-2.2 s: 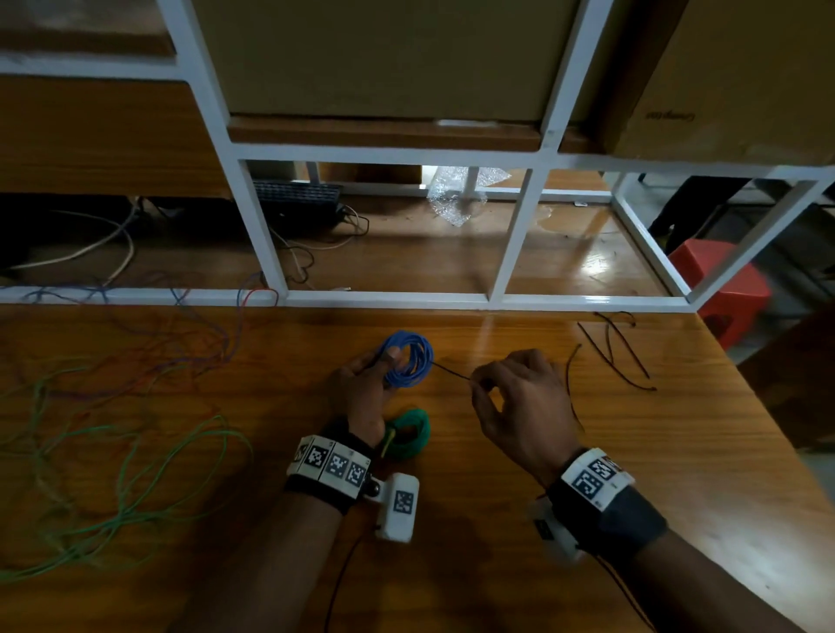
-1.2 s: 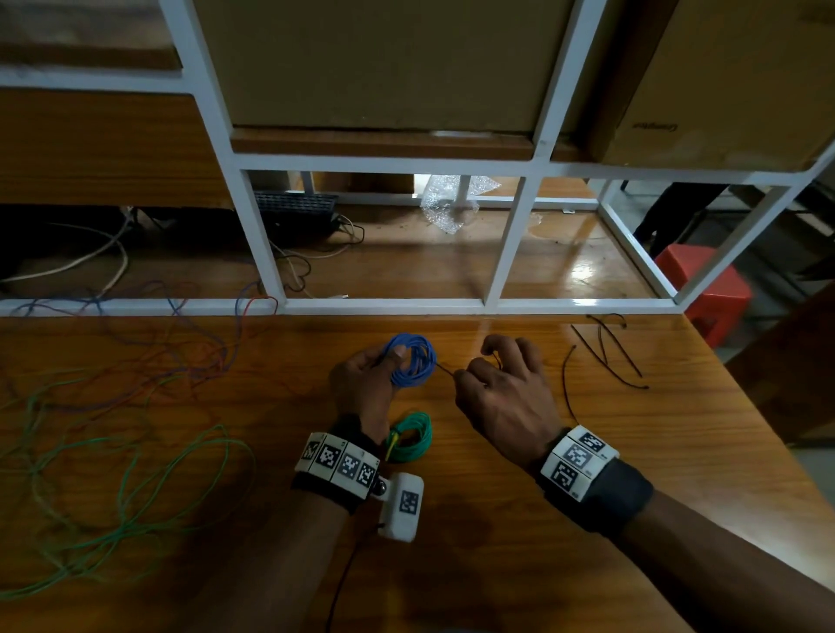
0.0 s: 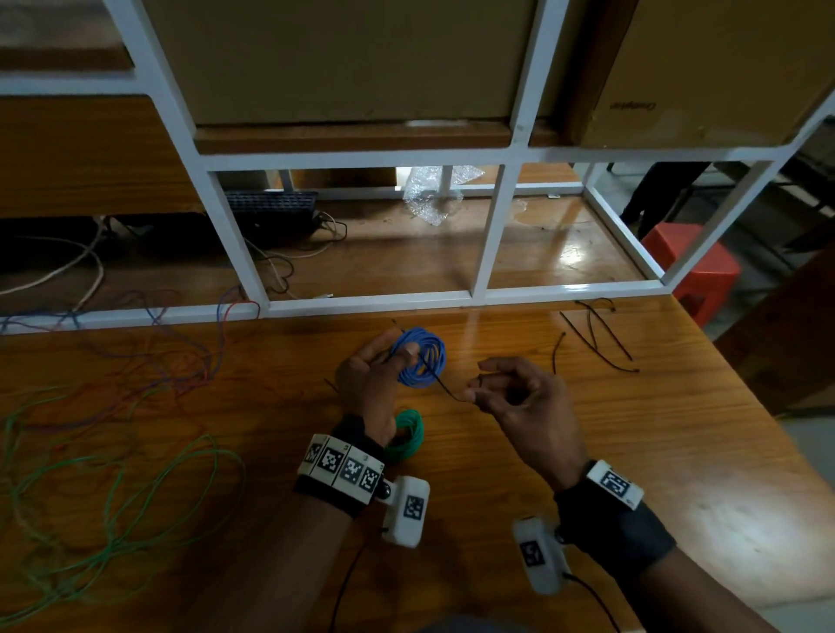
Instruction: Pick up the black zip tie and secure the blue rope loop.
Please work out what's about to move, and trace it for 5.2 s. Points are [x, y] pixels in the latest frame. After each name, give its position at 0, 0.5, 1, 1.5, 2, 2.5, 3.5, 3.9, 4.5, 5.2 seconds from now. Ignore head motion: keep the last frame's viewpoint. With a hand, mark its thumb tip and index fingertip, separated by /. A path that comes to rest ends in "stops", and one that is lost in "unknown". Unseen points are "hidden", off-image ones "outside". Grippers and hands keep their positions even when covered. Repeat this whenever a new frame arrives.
coiled blue rope: [421, 358] [445, 399] [444, 399] [447, 400] [453, 399] [461, 414] [491, 436] [486, 443] [466, 472] [436, 436]
black zip tie: [440, 380] [468, 370] [463, 368] [463, 373] [475, 376] [488, 375] [520, 380] [522, 384] [502, 417] [443, 378]
left hand: [417, 348]/[396, 331] [446, 385]/[446, 362] [448, 384]/[455, 364] [449, 387]/[456, 366] [457, 387]/[467, 361] [461, 399]/[468, 351] [497, 411]/[522, 389] [485, 412]/[509, 402] [485, 435]/[487, 447] [438, 391]/[444, 400]
right hand: [467, 394]/[481, 371] [472, 372]/[478, 364] [465, 376]/[469, 371] [469, 379]/[470, 374] [474, 360]/[475, 361] [509, 352]/[508, 361] [548, 335]/[552, 347] [565, 334]/[559, 337] [536, 363]/[533, 370] [523, 346]/[511, 357]

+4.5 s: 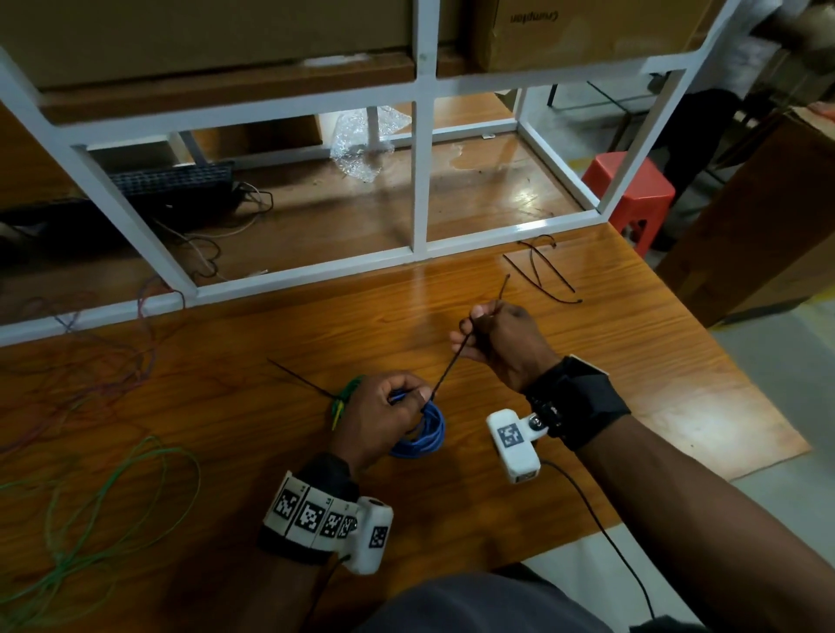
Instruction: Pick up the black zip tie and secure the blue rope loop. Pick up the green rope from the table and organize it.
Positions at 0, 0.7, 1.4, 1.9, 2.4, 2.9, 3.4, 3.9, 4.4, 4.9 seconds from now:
coiled blue rope: [419, 426] [383, 396] [393, 311] [377, 281] stops
black zip tie: [449, 367] [381, 338] [392, 267] [382, 240] stops
coiled green rope bundle: [346, 398] [353, 395] [358, 392] [345, 285] stops
loose green rope: [85, 538] [85, 538] [85, 538] [85, 538] [85, 538] [85, 538] outside outside outside outside
left hand: [428, 387]/[432, 398] [375, 352]/[383, 359] [362, 417]/[355, 388] [340, 302]/[336, 286] [263, 331]/[246, 322] [69, 540]/[37, 534] [51, 515]/[20, 496] [42, 604]/[37, 533] outside outside
right hand: [473, 308]/[470, 316] [455, 293]/[446, 306] [403, 301]/[407, 307] [389, 275]/[390, 278] [322, 303]/[324, 312] [148, 461]/[150, 463] [121, 490]/[105, 511] [147, 525]/[142, 517] outside/[1, 525] outside

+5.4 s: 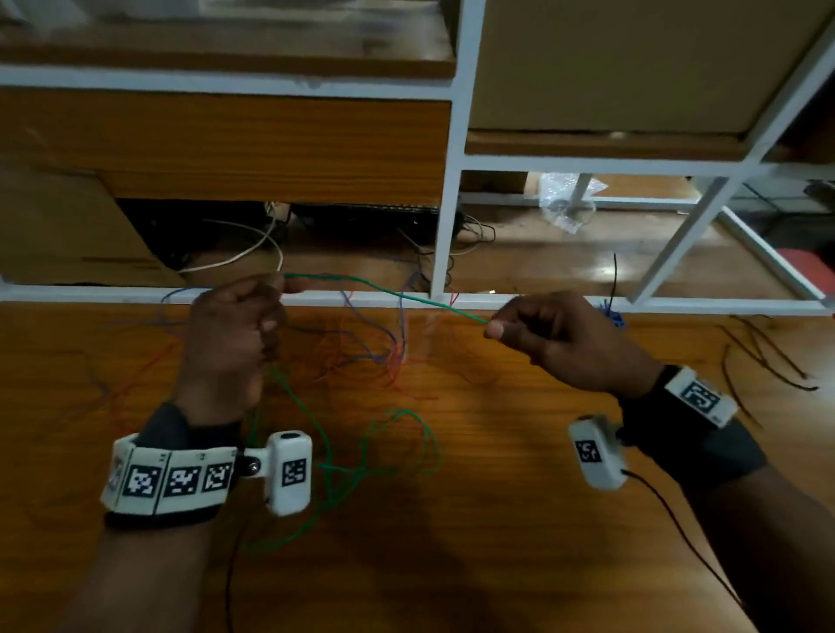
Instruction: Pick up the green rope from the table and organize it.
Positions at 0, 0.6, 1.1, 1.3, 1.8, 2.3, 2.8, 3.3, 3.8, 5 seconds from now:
loose green rope: [359, 418] [445, 444] [409, 401] [401, 410] [412, 399] [414, 429] [412, 410] [397, 418] [384, 420] [379, 441]
left hand: [277, 284]/[301, 289] [487, 392]/[492, 409] [375, 417]/[376, 425] [400, 412]/[403, 417] [400, 419]/[408, 422] [435, 438]/[444, 429] [385, 440]/[382, 440] [421, 436]/[409, 450] [343, 436]/[343, 451] [348, 447]/[361, 441]
right hand: [492, 324]/[497, 341] [505, 420]/[488, 376] [676, 320]/[666, 329] [591, 420]/[581, 367] [569, 360]/[557, 369] [495, 442]/[480, 368] [578, 329]/[554, 324] [483, 444]/[473, 368] [571, 349]/[556, 348] [492, 436]/[483, 360]

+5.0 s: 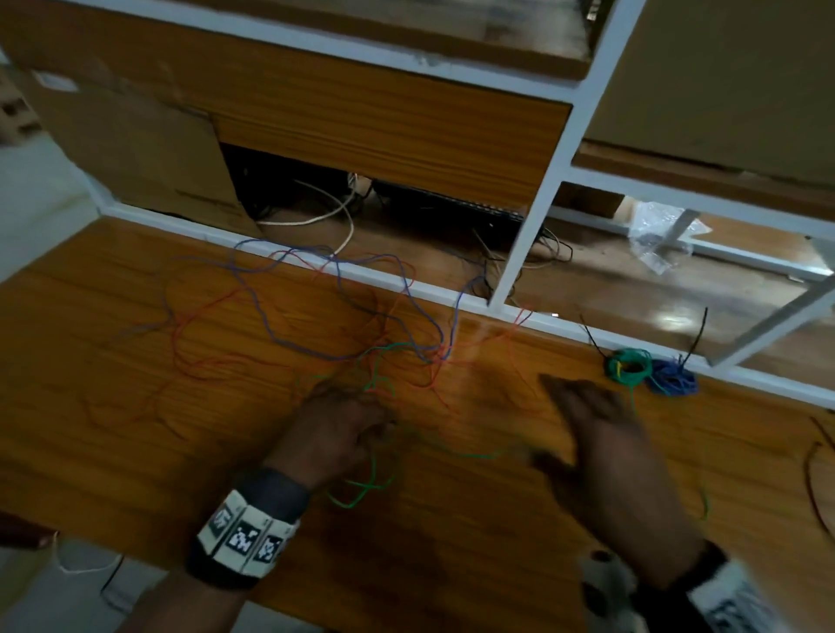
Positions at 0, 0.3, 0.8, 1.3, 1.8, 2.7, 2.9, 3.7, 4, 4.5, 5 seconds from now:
loose green rope: [404, 437] [411, 424] [400, 384] [386, 417] [388, 395] [393, 359] [412, 395] [472, 442] [474, 419] [483, 427] [500, 393]
left hand: [376, 438]/[389, 434] [395, 422]/[409, 408] [336, 388]/[342, 377] [364, 404]/[374, 379] [333, 378]/[337, 358] [369, 337]/[366, 331] [264, 336]/[271, 333] [450, 432]/[464, 407] [441, 392]/[446, 384] [462, 390]/[468, 388] [485, 348]/[482, 341]
right hand: [527, 471]/[538, 388] [456, 442]/[438, 435] [612, 381]/[593, 407] [404, 428]/[412, 421] [482, 401]/[480, 422] [475, 400]/[456, 392] [505, 431]/[488, 424] [502, 408]/[495, 410] [548, 422]/[545, 421] [496, 395]/[483, 375] [522, 382]/[542, 302]

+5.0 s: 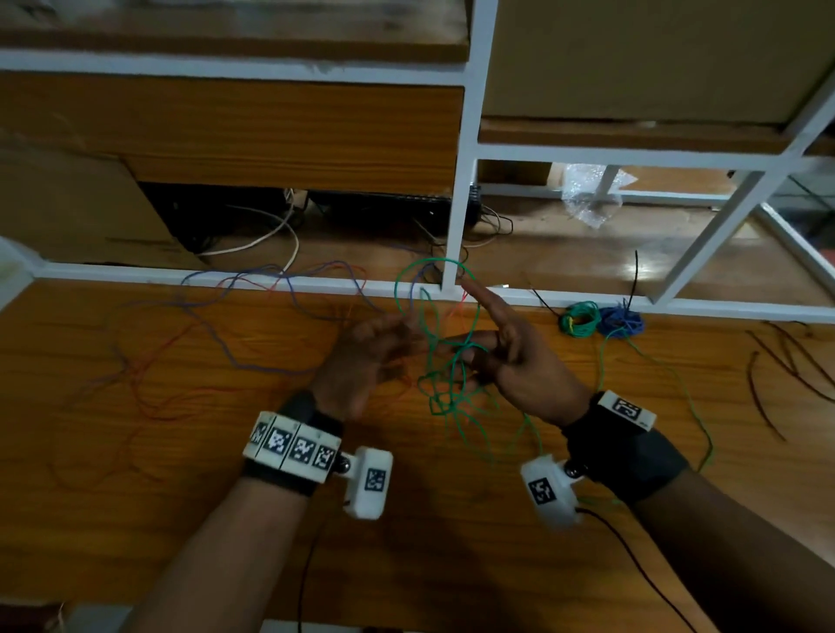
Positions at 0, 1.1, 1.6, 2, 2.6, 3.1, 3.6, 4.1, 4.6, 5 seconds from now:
loose green rope: [446, 365] [409, 351] [424, 344] [456, 317] [450, 356] [443, 351] [426, 353] [412, 355] [451, 356] [396, 372]
left hand: [423, 327]/[423, 322] [365, 303]/[371, 279] [336, 308]/[349, 290] [224, 324]/[230, 318] [457, 366]/[440, 322] [418, 326]/[428, 324] [258, 280]/[279, 289] [282, 318]/[267, 314] [413, 384]/[418, 379] [364, 357]/[349, 310]
right hand: [464, 352]/[467, 274] [459, 311]/[477, 300] [450, 327]/[452, 345] [505, 313]/[500, 326] [477, 306]/[470, 312] [455, 368]/[457, 371] [509, 327]/[510, 339] [509, 334]/[504, 344] [519, 299]/[511, 310] [568, 366]/[562, 358]

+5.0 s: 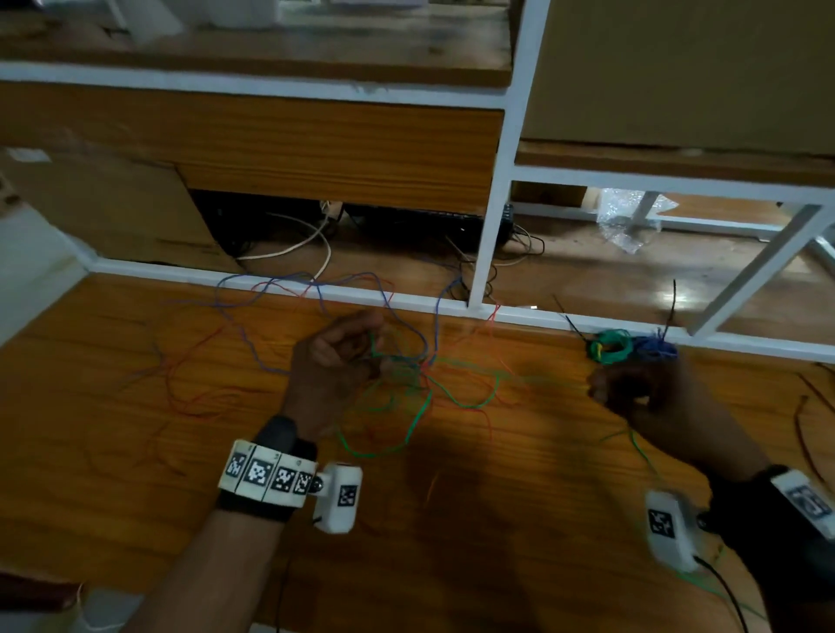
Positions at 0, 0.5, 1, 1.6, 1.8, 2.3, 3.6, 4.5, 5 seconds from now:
loose green rope: [417, 389] [464, 389] [451, 388] [459, 389] [460, 390] [456, 378] [426, 390] [505, 404] [455, 379]
left hand: [387, 371]/[376, 324] [458, 388]/[449, 317] [430, 386]/[418, 346] [457, 389]/[452, 331] [460, 401]/[456, 347] [444, 399]/[438, 389] [253, 344]/[235, 371] [487, 419]/[492, 403] [353, 319]/[354, 322]
right hand: [597, 397]/[590, 388] [461, 346]/[461, 354] [470, 369]/[457, 369] [478, 382]/[460, 378] [484, 391]/[471, 385] [494, 385]/[472, 374] [540, 405]/[559, 417] [523, 423]/[512, 369] [577, 436]/[553, 400]

